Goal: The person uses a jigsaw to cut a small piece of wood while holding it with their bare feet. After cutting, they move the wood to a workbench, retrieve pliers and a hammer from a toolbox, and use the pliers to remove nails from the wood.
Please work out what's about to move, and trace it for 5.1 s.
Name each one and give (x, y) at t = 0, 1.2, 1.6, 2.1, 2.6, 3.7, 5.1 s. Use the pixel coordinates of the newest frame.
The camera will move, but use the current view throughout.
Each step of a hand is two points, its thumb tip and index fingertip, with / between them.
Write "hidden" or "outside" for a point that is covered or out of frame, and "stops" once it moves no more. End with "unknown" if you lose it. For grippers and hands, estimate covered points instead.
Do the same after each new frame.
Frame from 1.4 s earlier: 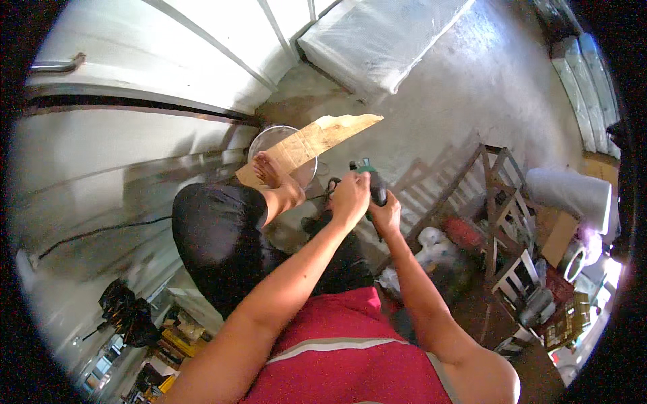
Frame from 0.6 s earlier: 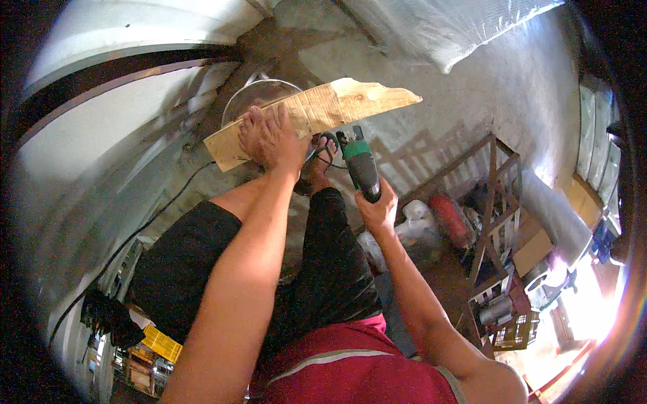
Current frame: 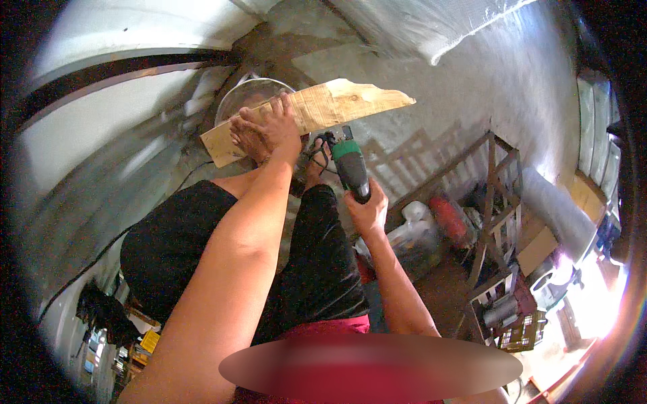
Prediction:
green and black jigsaw: (349, 165) (338, 156) (339, 154) (337, 154) (337, 152) (338, 151) (341, 148)
left hand: (286, 123)/(281, 96) (364, 179)/(323, 160) (366, 180)/(321, 150) (361, 181)/(317, 146) (362, 177)/(322, 144) (363, 174)/(321, 146) (366, 169)/(331, 144)
right hand: (347, 193)/(361, 179) (339, 187)/(348, 181) (346, 180)/(348, 174) (338, 181)/(346, 174) (339, 178)/(345, 169) (342, 177)/(347, 169) (348, 173)/(355, 169)

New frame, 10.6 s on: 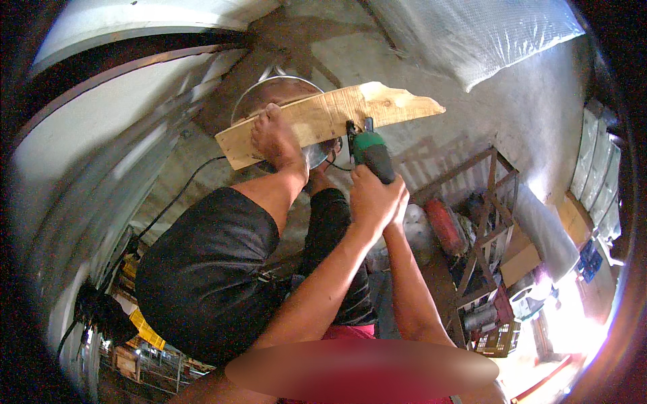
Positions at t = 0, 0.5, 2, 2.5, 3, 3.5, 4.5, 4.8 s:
green and black jigsaw: (371, 153) (370, 150) (375, 145) (374, 143) (375, 141) (375, 138) stops
left hand: (397, 175)/(368, 173) (397, 173)/(367, 171) (400, 166)/(369, 165) (402, 163)/(370, 161) (402, 161)/(371, 160) stops
right hand: (378, 183)/(382, 179) (378, 180)/(382, 176) (385, 174)/(387, 174) (386, 171)/(389, 169) (388, 170)/(390, 168) stops

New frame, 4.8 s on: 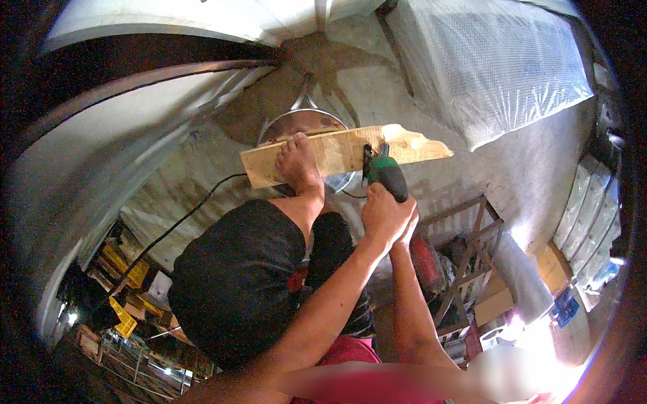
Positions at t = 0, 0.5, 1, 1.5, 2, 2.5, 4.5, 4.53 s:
left hand: (409, 198)/(380, 193) (407, 196)/(380, 191) (408, 196)/(380, 191) (407, 196)/(380, 190) (408, 193)/(380, 189) (408, 193)/(380, 187) (413, 187)/(383, 183) (413, 185)/(383, 182)

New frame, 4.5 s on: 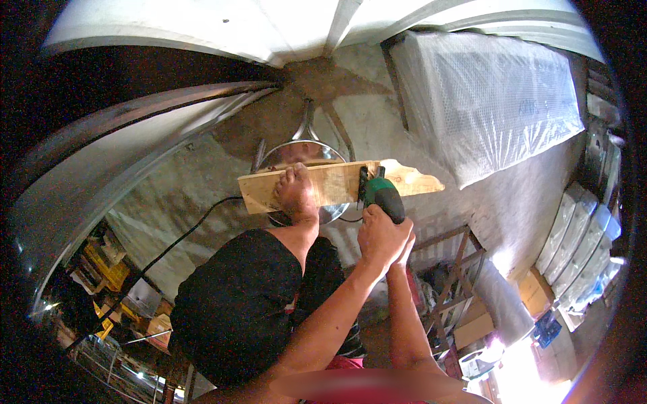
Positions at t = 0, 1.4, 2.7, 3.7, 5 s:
green and black jigsaw: (382, 196) (383, 188) (385, 184) (385, 179) (428, 217)
left hand: (405, 218)/(376, 213) (407, 211)/(378, 206) (408, 207)/(381, 203) (412, 199)/(383, 194) (473, 403)/(494, 393)
right hand: (387, 224)/(390, 223) (391, 218)/(390, 218) (391, 215)/(392, 213) (393, 207)/(395, 206) (430, 220)/(427, 221)

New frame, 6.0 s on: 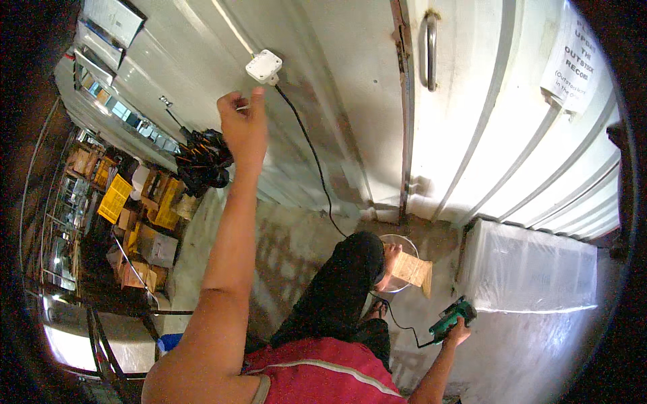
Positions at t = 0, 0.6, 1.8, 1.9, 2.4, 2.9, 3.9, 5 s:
green and black jigsaw: (452, 319) (442, 334) (439, 331) (438, 333) (442, 330) (437, 315) (288, 276) (158, 279)
white plug with black power cord: (269, 77) (270, 92) (280, 117) (290, 145) (299, 218) (299, 262) hidden hidden
left hand: (259, 94)/(240, 97) (256, 95)/(273, 80) (303, 117)/(283, 107) (309, 147)/(293, 133) (307, 225)/(300, 214) (304, 267)/(298, 255) (287, 273)/(284, 274) (141, 285)/(150, 262)
right hand: (461, 316)/(459, 320) (452, 327)/(452, 328) (448, 327)/(448, 330) (445, 329)/(444, 332) (449, 328)/(449, 332) (442, 321)/(443, 322) (334, 287)/(334, 283) (196, 185)/(202, 180)

